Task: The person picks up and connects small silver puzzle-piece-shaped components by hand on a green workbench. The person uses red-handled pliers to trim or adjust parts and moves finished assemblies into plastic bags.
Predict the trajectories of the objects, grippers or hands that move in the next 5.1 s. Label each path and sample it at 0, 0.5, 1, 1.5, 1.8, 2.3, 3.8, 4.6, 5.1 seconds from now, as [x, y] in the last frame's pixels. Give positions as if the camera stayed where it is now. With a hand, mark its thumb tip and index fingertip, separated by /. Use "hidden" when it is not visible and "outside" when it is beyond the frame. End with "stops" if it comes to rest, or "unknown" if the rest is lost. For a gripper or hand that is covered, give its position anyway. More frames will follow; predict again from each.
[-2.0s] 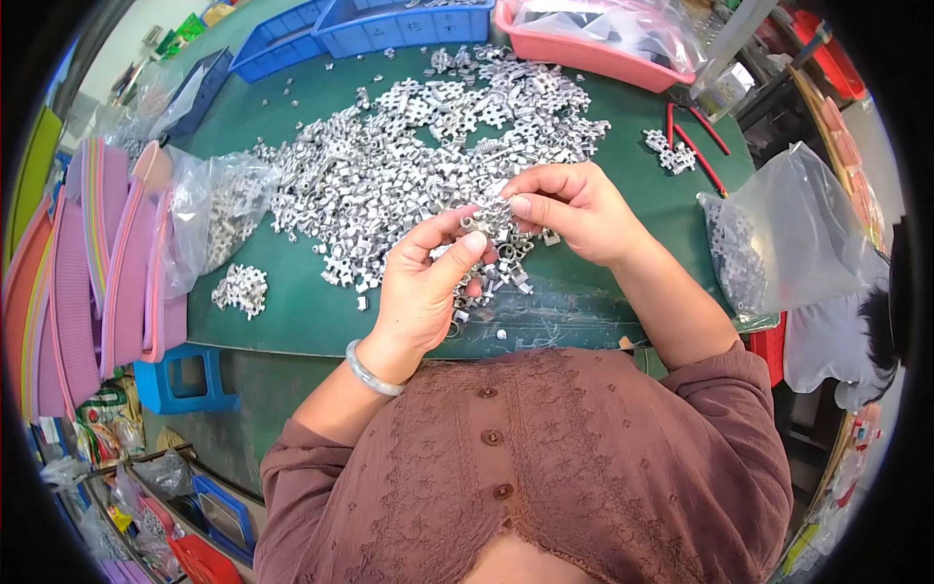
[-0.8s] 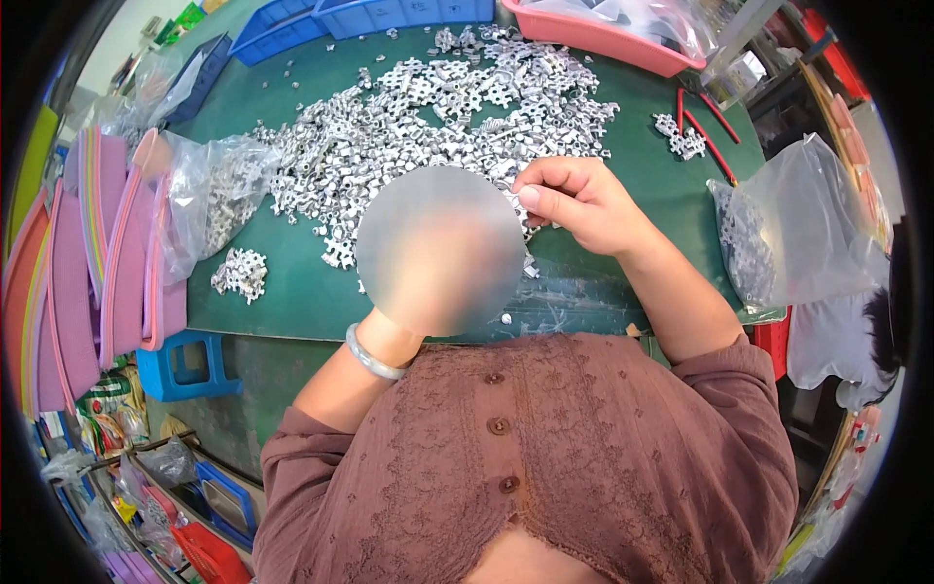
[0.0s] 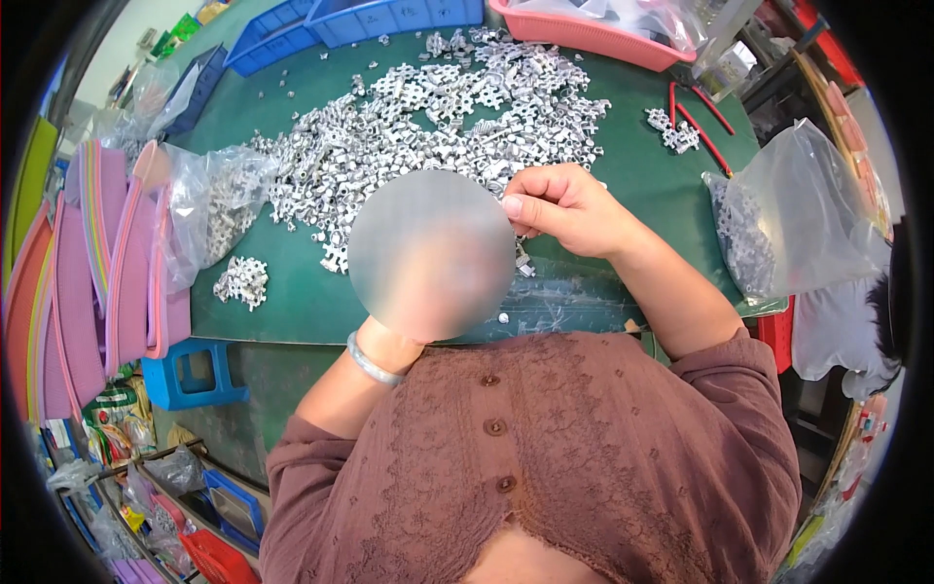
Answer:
silver puzzle-shaped piece: hidden [361, 232] [287, 237] [245, 246] stops
handful of silver puzzle-shaped pieces: hidden [364, 273] [298, 284] [255, 300] [337, 273] [448, 219] [468, 270] stops
left hand: [452, 216]/[476, 238] [335, 223]/[364, 233] [266, 247]/[289, 250] [234, 267]/[244, 263] [322, 230]/[339, 227] [490, 207]/[484, 194] [472, 229]/[483, 226] [468, 224]/[499, 235] [470, 226]/[502, 237]
right hand: [503, 202]/[513, 224] [535, 118]/[531, 109] [544, 94]/[534, 84] [540, 92]/[534, 85] [534, 98]/[530, 90] [500, 189]/[497, 171] [515, 186]/[497, 183] [510, 179]/[508, 196] [511, 181]/[509, 195]

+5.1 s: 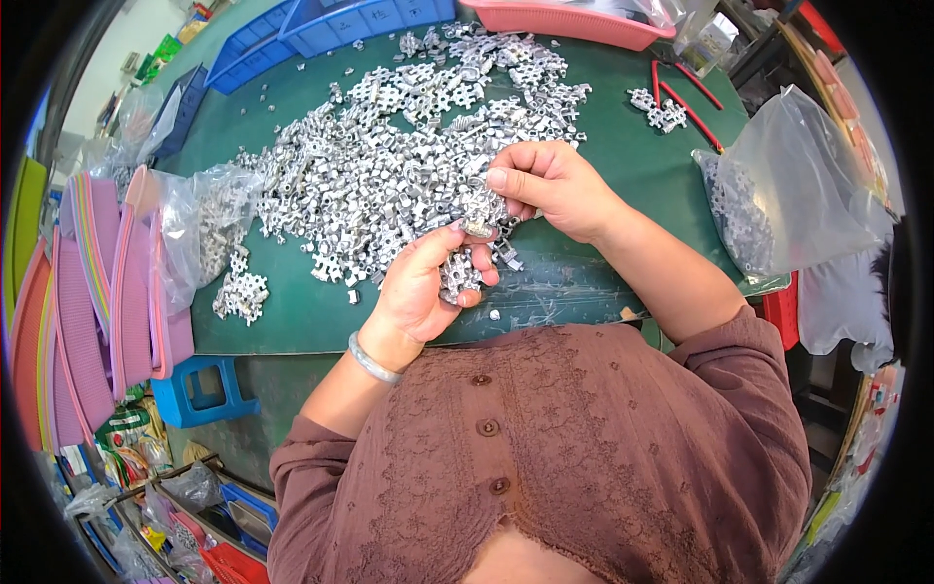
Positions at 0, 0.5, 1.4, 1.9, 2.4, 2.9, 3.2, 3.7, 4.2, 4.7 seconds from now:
red-handled pliers: [671, 67] [671, 67] [671, 67] [671, 67] [671, 67] [677, 67] [676, 64] [705, 56] [472, 108] [475, 88]
handful of silver puzzle-shaped pieces: [460, 272] [458, 269] [468, 272] [464, 272] [463, 274] [445, 259] [414, 253] [404, 254] [414, 263] [417, 264]
left hand: [454, 225]/[488, 234] [450, 220]/[473, 227] [476, 234]/[474, 234] [475, 232]/[473, 232] [470, 235]/[471, 230] [452, 231]/[455, 228] [433, 234]/[435, 229] [413, 231]/[413, 229] [422, 247]/[426, 240] [382, 231]/[431, 215]
right hand: [489, 176]/[490, 191] [488, 177]/[493, 195] [480, 201]/[490, 212] [483, 193]/[492, 207] [482, 177]/[486, 193] [663, 76]/[667, 71] [666, 68]/[671, 67] [722, 64]/[734, 55] [485, 157]/[463, 161] [478, 151]/[473, 145]

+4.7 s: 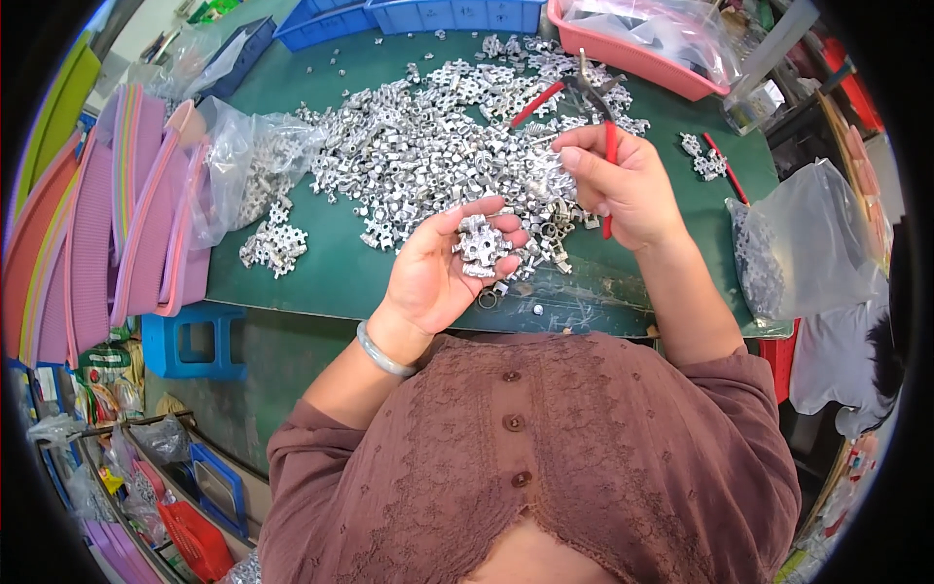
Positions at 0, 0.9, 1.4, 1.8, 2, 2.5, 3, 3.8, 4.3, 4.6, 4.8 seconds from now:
red-handled pliers: [584, 99] [678, 226] [665, 233] [664, 226] [663, 223] [665, 223] [652, 235] stops
handful of silver puzzle-shaped pieces: [480, 245] [506, 234] [501, 250] [502, 241] [503, 236] [506, 225] [517, 240] [524, 235] [512, 228] stops
silver puzzle-shaped piece: hidden hidden hidden hidden hidden hidden hidden [546, 243] [550, 240] [559, 236] [562, 233]
left hand: [456, 206]/[501, 203] [514, 241]/[520, 191] [468, 191]/[522, 213] [453, 185]/[522, 207] [452, 182]/[518, 202] [466, 183]/[523, 190] [505, 211]/[528, 187] [499, 205]/[530, 176] [488, 201]/[516, 174] stops
right hand: [566, 154]/[560, 148] [694, 244]/[692, 233] [685, 242]/[683, 233] [679, 239]/[675, 231] [679, 241]/[673, 230] [671, 254]/[670, 229] [644, 261]/[653, 221] [542, 277]/[556, 238] [558, 258]/[550, 234] [572, 252]/[556, 231] [578, 249]/[558, 231]

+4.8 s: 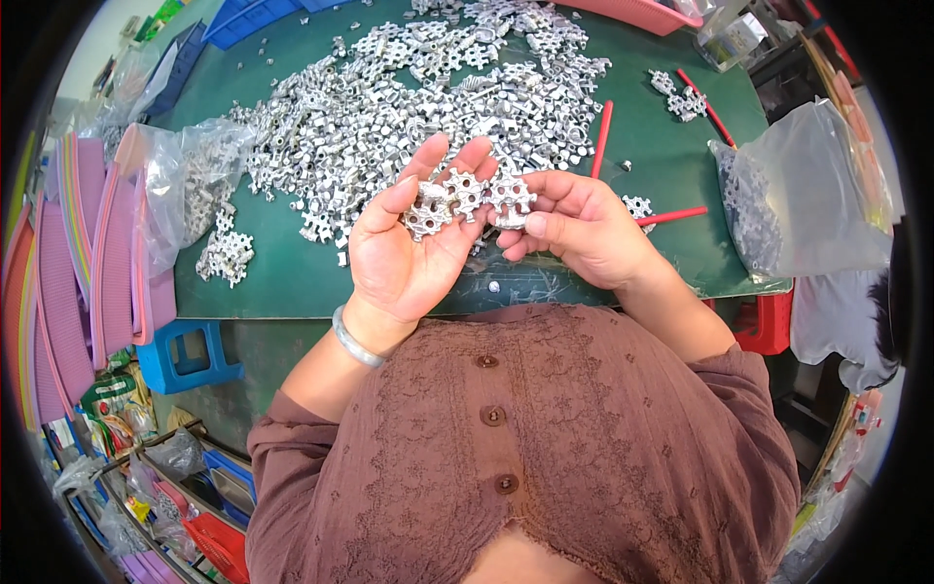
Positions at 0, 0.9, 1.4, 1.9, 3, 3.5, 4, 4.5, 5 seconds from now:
handful of silver puzzle-shaped pieces: [444, 203] [447, 205] [454, 212] [430, 218] [459, 244] [459, 241] [392, 235] [139, 192] hidden
silver puzzle-shaped piece: [508, 200] [536, 202] [530, 197] hidden hidden hidden hidden hidden hidden
left hand: [408, 178]/[441, 139] [409, 175]/[439, 136] [419, 189]/[458, 152] [410, 182]/[440, 162] [459, 204]/[480, 212] [457, 192]/[495, 202] [375, 193]/[396, 172] [126, 187]/[113, 182] [235, 130]/[229, 112]
right hand: [527, 217]/[504, 197] [543, 213]/[525, 189] [502, 206]/[503, 204] [512, 196]/[511, 199] [514, 191]/[518, 212] [502, 200]/[513, 219] [444, 295]/[378, 223] [571, 201]/[551, 151] [654, 200]/[646, 174]

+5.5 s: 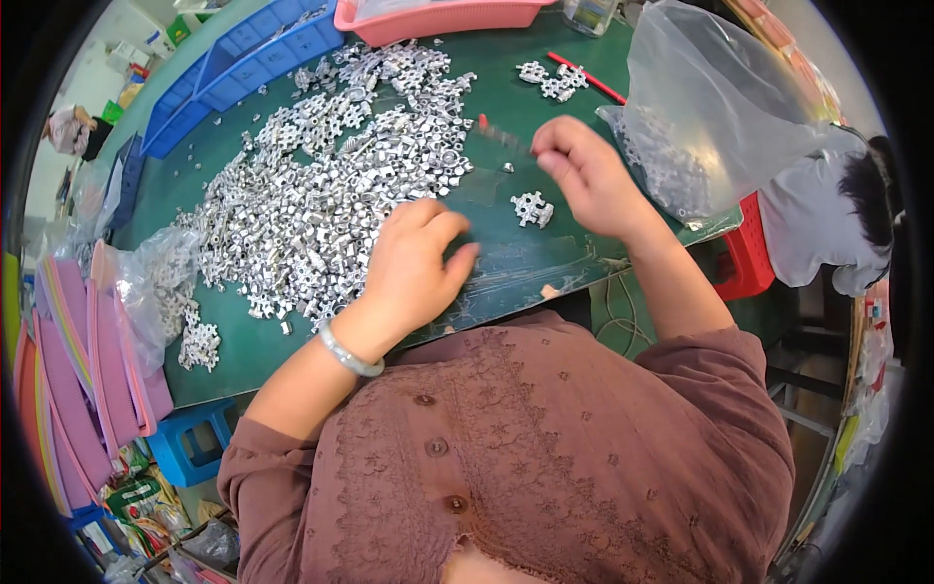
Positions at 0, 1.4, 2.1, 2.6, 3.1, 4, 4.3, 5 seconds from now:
red-handled pliers: [522, 143] [532, 82] [582, 149] [505, 222] [313, 311] [251, 461] [252, 468] [247, 476]
silver puzzle-shaped piece: [533, 209] [533, 209] [514, 237] [417, 202] [283, 320] hidden hidden hidden
left hand: [465, 250]/[460, 231] [447, 155]/[451, 170] [504, 255]/[503, 217] [418, 214]/[405, 213] [289, 330]/[276, 327] [274, 468]/[254, 462] [275, 478]/[260, 470] [271, 489]/[263, 478]
right hand: [547, 158]/[545, 155] [571, 142]/[531, 140] [569, 196]/[578, 212] [530, 267]/[558, 239] [383, 306]/[381, 273] [276, 438]/[270, 430] [274, 442]/[268, 436] [273, 454]/[265, 441]

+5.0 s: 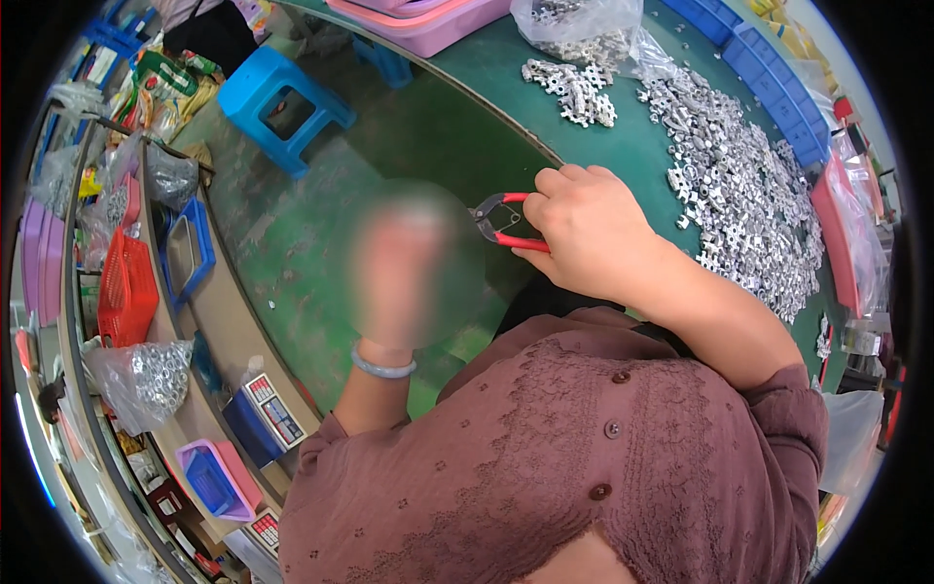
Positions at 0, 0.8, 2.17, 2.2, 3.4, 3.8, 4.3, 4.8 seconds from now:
red-handled pliers: [498, 219] [520, 233] [539, 241] [539, 238] [542, 230] [536, 231] [531, 218] [532, 223]
left hand: [417, 240]/[424, 223] [436, 245]/[437, 231] [429, 229]/[435, 216] [427, 225]/[433, 213] [436, 232]/[434, 216] [440, 231]/[436, 209] [456, 238]/[457, 216] [450, 244]/[452, 220]
right hand: [535, 244]/[547, 228] [548, 269]/[564, 234] [546, 269]/[577, 261] [547, 268]/[579, 259] [560, 273]/[584, 250] [563, 272]/[579, 245] [572, 233]/[576, 219] [576, 242]/[577, 230]

